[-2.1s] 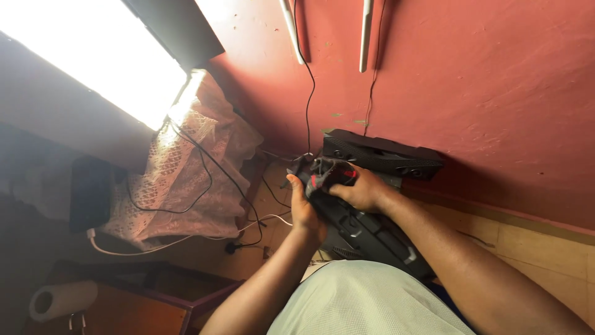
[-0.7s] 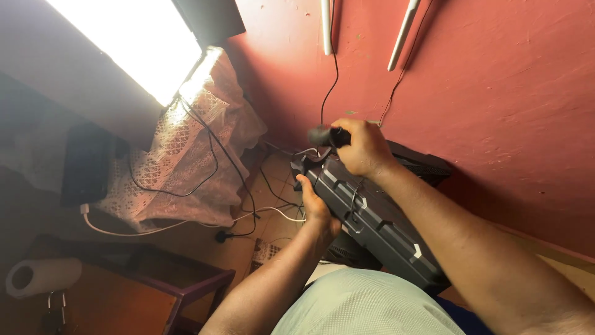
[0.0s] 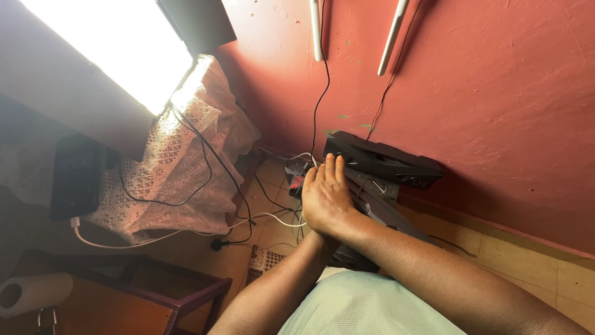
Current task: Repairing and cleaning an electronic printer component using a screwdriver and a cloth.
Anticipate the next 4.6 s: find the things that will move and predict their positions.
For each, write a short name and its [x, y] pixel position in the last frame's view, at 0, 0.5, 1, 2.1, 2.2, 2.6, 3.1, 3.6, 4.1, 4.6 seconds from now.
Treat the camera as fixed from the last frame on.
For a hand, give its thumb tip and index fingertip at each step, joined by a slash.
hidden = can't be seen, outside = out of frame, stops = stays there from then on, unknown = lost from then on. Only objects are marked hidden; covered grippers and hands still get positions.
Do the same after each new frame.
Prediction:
long black plastic device with silver accents: [364, 212] [370, 217] [366, 214] [362, 222] [363, 225] [366, 226] [364, 223] [367, 220] [368, 221] [363, 222]
dark grey and red cloth: [297, 181] [292, 188] [296, 178] [299, 163] [303, 159] [311, 173] [312, 174] [319, 149] [311, 169] [305, 172]
left hand: [318, 190]/[319, 170] [329, 188]/[325, 168] [338, 184]/[336, 165] [290, 183]/[330, 169] [291, 184]/[328, 168] [294, 180]/[329, 166] [288, 180]/[322, 168] [291, 177]/[327, 165] [288, 176]/[326, 163] [287, 176]/[322, 165]
right hand: [314, 193]/[320, 168] [306, 197]/[310, 166] [314, 181]/[319, 162] [310, 172]/[306, 166] [316, 166]/[310, 158] [317, 170]/[312, 166] [312, 180]/[308, 172] [323, 153]/[311, 150] [318, 172]/[311, 169] [310, 188]/[302, 164]

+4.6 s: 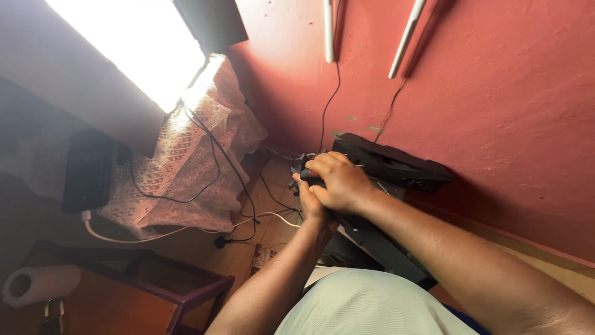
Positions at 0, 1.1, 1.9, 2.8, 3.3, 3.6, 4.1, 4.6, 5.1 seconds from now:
long black plastic device with silver accents: [366, 226] [372, 225] [374, 225] [379, 232] [382, 224] stops
dark grey and red cloth: [311, 173] [332, 157] [330, 162] [327, 169] [347, 162] [351, 158] [346, 152] [338, 161] [343, 155]
left hand: [293, 177]/[328, 167] [343, 180]/[350, 176] [344, 182]/[350, 179] [344, 190]/[349, 188] [347, 183]/[353, 183] [349, 182]/[359, 183] [339, 180]/[361, 186] [348, 180]/[361, 186] [354, 184]/[363, 192]
right hand: [315, 189]/[308, 165] [345, 152]/[336, 150] [342, 164]/[329, 159] [335, 173]/[327, 167] [345, 169]/[345, 155] [348, 168]/[351, 150] [347, 162]/[348, 148] [346, 165]/[335, 163] [351, 153]/[350, 148]

